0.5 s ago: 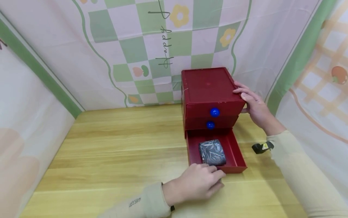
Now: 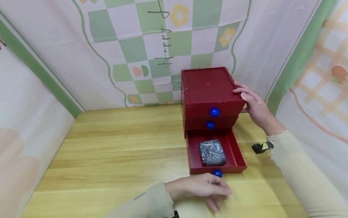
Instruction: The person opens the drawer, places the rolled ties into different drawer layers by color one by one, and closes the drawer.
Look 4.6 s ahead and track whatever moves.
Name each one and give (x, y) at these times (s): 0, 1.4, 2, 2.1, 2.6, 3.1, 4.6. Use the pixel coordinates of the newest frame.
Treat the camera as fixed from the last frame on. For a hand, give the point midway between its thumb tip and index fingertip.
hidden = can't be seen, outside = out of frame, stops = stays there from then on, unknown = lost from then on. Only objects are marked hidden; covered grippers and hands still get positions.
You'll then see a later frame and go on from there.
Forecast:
rolled dark gray patterned tie: (212, 153) (212, 152) (210, 145) (210, 144) (209, 138) (207, 133) hidden
red drawer with blue knob: (217, 157) (217, 157) (215, 151) (215, 150) (213, 146) (210, 141) (208, 133)
left hand: (238, 194) (234, 179) (231, 169) (231, 167) (230, 159) (224, 152) (219, 142)

